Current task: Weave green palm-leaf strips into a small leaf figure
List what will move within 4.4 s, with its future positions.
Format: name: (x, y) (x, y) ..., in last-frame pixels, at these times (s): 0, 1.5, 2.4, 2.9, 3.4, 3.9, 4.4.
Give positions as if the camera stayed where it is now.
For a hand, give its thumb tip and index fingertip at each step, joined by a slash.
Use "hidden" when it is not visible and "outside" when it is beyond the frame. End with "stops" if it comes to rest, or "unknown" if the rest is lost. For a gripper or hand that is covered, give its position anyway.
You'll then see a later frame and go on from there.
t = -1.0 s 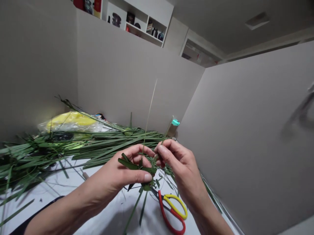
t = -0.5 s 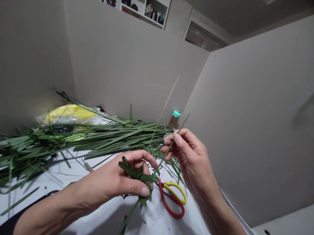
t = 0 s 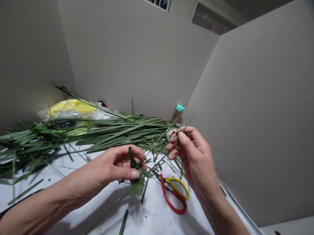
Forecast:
woven green palm-leaf figure: (138, 175) (108, 169) (112, 202) (121, 202) (123, 200) stops
left hand: (145, 174)/(146, 160) (118, 153)/(117, 159) (130, 180)/(124, 187) (134, 179)/(133, 183) (133, 181)/(129, 193) (137, 178)/(132, 180) (136, 176)/(133, 177)
right hand: (177, 130)/(177, 134) (156, 156)/(152, 162) (133, 181)/(130, 189) (131, 182)/(136, 189) (135, 182)/(139, 191) (136, 180)/(143, 191) (135, 179)/(139, 187)

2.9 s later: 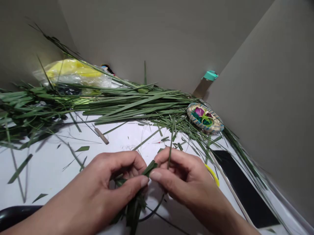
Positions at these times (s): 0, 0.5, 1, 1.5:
woven green palm-leaf figure: (135, 195) (138, 191) (138, 190) (138, 188)
left hand: (153, 165)/(150, 167) (151, 166)/(145, 178) (156, 163)/(148, 162) (155, 160)/(149, 157)
right hand: (149, 169)/(157, 178) (154, 168)/(161, 180) (155, 165)/(166, 182) (153, 164)/(161, 176)

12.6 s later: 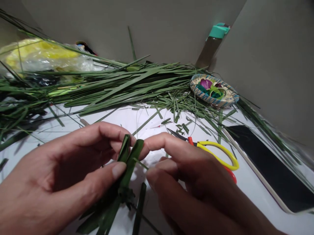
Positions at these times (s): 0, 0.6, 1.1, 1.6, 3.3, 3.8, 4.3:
woven green palm-leaf figure: (119, 188) (117, 187) (115, 188) (114, 185) (129, 173) hidden (125, 177)
left hand: (125, 156)/(120, 136) (132, 153)/(130, 129) (133, 153)/(131, 131) (141, 160)/(137, 137) unknown

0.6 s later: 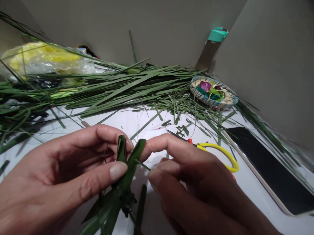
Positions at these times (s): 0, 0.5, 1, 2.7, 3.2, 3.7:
woven green palm-leaf figure: (119, 188) (117, 189) (117, 186) (132, 174) hidden (127, 179)
left hand: (134, 154)/(131, 131) (135, 154)/(133, 133) (143, 162)/(139, 139) unknown
right hand: (161, 182)/(152, 147) (158, 179)/(143, 153) (151, 178)/(135, 171) (152, 137)/(160, 155) (159, 138)/(175, 157) (143, 161)/(160, 176)

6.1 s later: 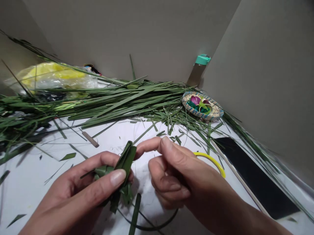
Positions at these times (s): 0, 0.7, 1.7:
woven green palm-leaf figure: (119, 175) (109, 171) (110, 170)
left hand: (123, 151)/(122, 141) (123, 165)/(114, 157) (110, 156)/(113, 144)
right hand: (152, 134)/(137, 160) (136, 155)/(148, 183) (135, 186)/(117, 174)

